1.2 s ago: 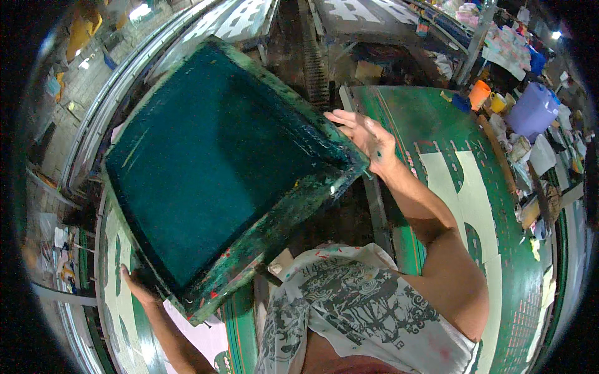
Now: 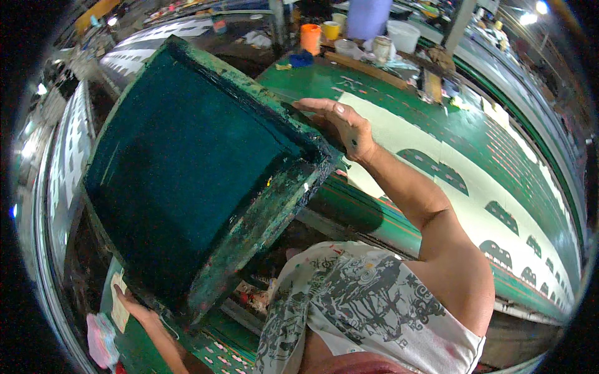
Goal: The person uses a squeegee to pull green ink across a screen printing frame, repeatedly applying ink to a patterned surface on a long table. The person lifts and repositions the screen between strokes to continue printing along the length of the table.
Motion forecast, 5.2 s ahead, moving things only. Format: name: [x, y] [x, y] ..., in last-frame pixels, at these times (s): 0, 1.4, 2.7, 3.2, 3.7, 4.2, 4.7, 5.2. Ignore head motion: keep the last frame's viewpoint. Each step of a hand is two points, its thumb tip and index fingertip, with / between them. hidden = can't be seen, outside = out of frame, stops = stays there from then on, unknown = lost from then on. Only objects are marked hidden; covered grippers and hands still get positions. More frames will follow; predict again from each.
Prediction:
green screen printing frame: [201, 180] [364, 131] [384, 149] [376, 152] [381, 156] [378, 154] stops
long ink-stained squeegee: [251, 234] [251, 234] [251, 234] [251, 234] [376, 210] [373, 204] [367, 187] [353, 202]
left hand: [113, 284]/[129, 272] [269, 76]/[268, 79] [288, 99]/[282, 102] [289, 103]/[285, 106] [283, 106]/[276, 112] [291, 108]/[293, 104] [297, 110]/[299, 98] [304, 115]/[305, 100]
right hand: [343, 101]/[303, 100] [446, 213]/[442, 201] [454, 231]/[452, 219] [460, 234]/[464, 230] [360, 223]/[362, 210] [356, 213]/[358, 199] [366, 195]/[360, 186] [364, 222]/[360, 201]

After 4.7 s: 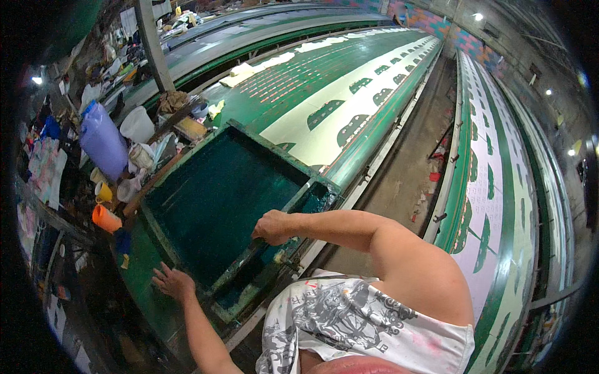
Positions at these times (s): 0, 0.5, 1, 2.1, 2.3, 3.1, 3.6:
long ink-stained squeegee: [265, 237] [291, 242] [261, 220] [222, 195] [238, 217] [275, 249] [275, 249]
left hand: [173, 270]/[161, 263] [179, 265]/[165, 258] [180, 268]/[165, 262] [176, 278]/[161, 274] [175, 273]/[161, 270] [170, 269]/[155, 267] [163, 278]/[148, 277]
right hand: [269, 238]/[259, 240] [291, 245]/[272, 244] [257, 217]/[241, 218] [223, 187]/[215, 189] [244, 205]/[235, 206] [271, 250]/[267, 238] [514, 175]/[501, 138]

